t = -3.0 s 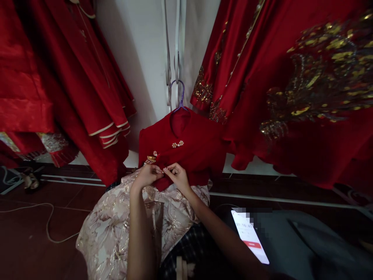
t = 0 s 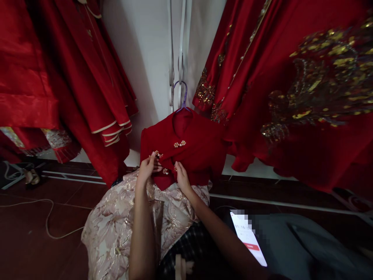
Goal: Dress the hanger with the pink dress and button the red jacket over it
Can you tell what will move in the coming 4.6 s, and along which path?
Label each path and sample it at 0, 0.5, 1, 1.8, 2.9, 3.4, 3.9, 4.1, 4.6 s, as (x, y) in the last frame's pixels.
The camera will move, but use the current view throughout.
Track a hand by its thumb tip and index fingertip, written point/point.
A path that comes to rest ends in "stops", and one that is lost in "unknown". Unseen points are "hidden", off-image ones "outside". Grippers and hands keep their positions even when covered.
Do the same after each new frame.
red jacket with flower clasps: (183, 149) (183, 149) (185, 149) (189, 148) (186, 130) (156, 165) (146, 176) stops
pink brocade dress: (146, 221) (146, 221) (146, 221) (146, 221) (146, 221) (165, 197) (165, 196) (164, 197) (163, 205)
left hand: (159, 155)/(161, 163) (162, 155)/(164, 155) (176, 145)/(176, 147) (186, 146)/(184, 144) (148, 130)/(150, 126) (141, 162)/(140, 158) (156, 131)/(154, 136) (146, 140)/(144, 146) (166, 143)/(166, 143)
right hand: (176, 164)/(173, 168) (177, 165)/(174, 167) (178, 165)/(178, 172) (180, 165)/(180, 169) (199, 127)/(209, 126) (215, 132)/(217, 137) (219, 127)/(217, 128) (230, 126)/(227, 127) (214, 149)/(211, 149)

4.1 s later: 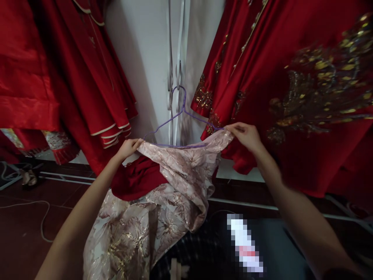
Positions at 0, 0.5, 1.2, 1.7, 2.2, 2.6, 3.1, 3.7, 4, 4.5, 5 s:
red jacket with flower clasps: (139, 178) (139, 178) (139, 178) (139, 178) (139, 178) (139, 178) (139, 178) (139, 178) (144, 180) (142, 165) (153, 158)
pink brocade dress: (160, 201) (159, 208) (161, 207) (161, 207) (164, 208) (163, 203) (162, 203) (163, 203) (161, 203) (163, 203) (164, 202)
left hand: (144, 143)/(143, 149) (163, 147)/(164, 147) (179, 166)/(179, 164) (178, 165)/(178, 164) (187, 157)/(188, 159) (145, 151)/(143, 152) (141, 150)/(142, 149) (138, 143)/(140, 137) (142, 176)/(145, 169) (146, 131)/(143, 133) (167, 121)/(160, 125)
right hand: (226, 130)/(224, 132) (209, 153)/(207, 153) (236, 129)/(238, 131) (237, 128)/(237, 130) (218, 123)/(217, 122) (218, 121)/(218, 124) (217, 122)/(219, 126) (216, 125)/(218, 130) (215, 125)/(218, 129) (215, 126)/(219, 130) (204, 134)/(209, 141)

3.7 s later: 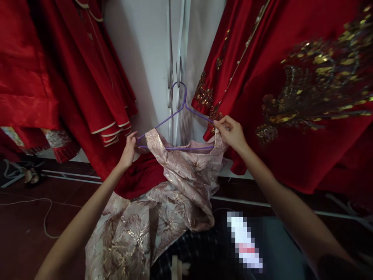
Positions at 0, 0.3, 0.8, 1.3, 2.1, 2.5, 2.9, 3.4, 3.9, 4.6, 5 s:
red jacket with flower clasps: (142, 176) (143, 178) (140, 163) (150, 156) (147, 152) (169, 139) (180, 140) (181, 140) (179, 139) (177, 147) (175, 147)
pink brocade dress: (162, 201) (160, 201) (162, 201) (163, 199) (136, 218) stops
left hand: (137, 141)/(139, 135) (142, 174)/(145, 167) (146, 129)/(142, 131) (167, 119)/(160, 123) (158, 125)/(161, 127) (162, 128)/(160, 134) (165, 131)/(160, 136) (166, 141)/(163, 137) (161, 143)/(159, 140) (174, 158)/(170, 151) (171, 157)/(171, 155)
right hand: (216, 123)/(218, 128) (215, 123)/(218, 127) (215, 124)/(218, 128) (204, 132)/(209, 139) (176, 140)/(174, 141) (211, 117)/(208, 111) (246, 125)/(248, 122) (195, 128)/(195, 137) (190, 146)/(191, 140) (180, 160)/(183, 150) (181, 157)/(180, 151)

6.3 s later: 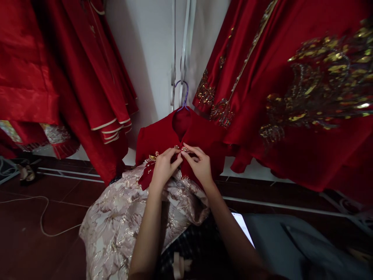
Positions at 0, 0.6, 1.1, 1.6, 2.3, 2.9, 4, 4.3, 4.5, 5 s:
left hand: (180, 156)/(183, 154) (182, 156)/(184, 154) (182, 156)/(184, 150) (171, 173)/(169, 152) (164, 174)/(163, 164) (195, 180)/(195, 171) (173, 160)/(175, 156) (177, 163)/(177, 160) (178, 166)/(176, 160) (168, 165)/(171, 155)
right hand: (186, 154)/(184, 144) (185, 154)/(184, 144) (183, 153)/(185, 140) (181, 182)/(184, 148) (201, 157)/(199, 154) (202, 158)/(201, 152) (177, 166)/(181, 155) (176, 164)/(180, 157) (175, 164)/(179, 159) (174, 164)/(177, 162)

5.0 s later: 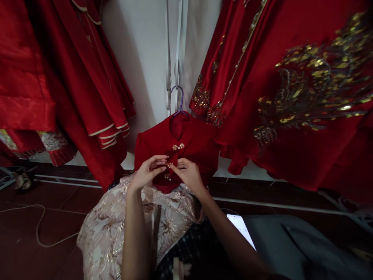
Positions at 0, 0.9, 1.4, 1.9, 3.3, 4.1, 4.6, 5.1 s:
left hand: (165, 169)/(168, 159) (161, 165)/(160, 159) (158, 162)/(158, 158) (157, 163)/(156, 160) (166, 180)/(165, 178) (165, 179)/(166, 178) (166, 177)/(167, 178) (161, 179)/(163, 183)
right hand: (172, 167)/(175, 165) (167, 163)/(169, 162) (162, 160)/(164, 159) (166, 159)/(164, 159) (169, 173)/(172, 169) (171, 174)/(168, 173) (172, 173)/(170, 172) (171, 177)/(169, 175)

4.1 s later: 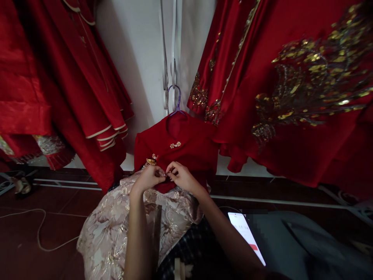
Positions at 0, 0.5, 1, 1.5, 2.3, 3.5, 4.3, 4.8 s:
right hand: (170, 174)/(168, 173) (172, 173)/(169, 173) (171, 177)/(169, 176) (169, 177)/(169, 174) (169, 177)/(170, 175) (173, 172)/(172, 168) (177, 170)/(175, 168) (173, 174)/(172, 170)

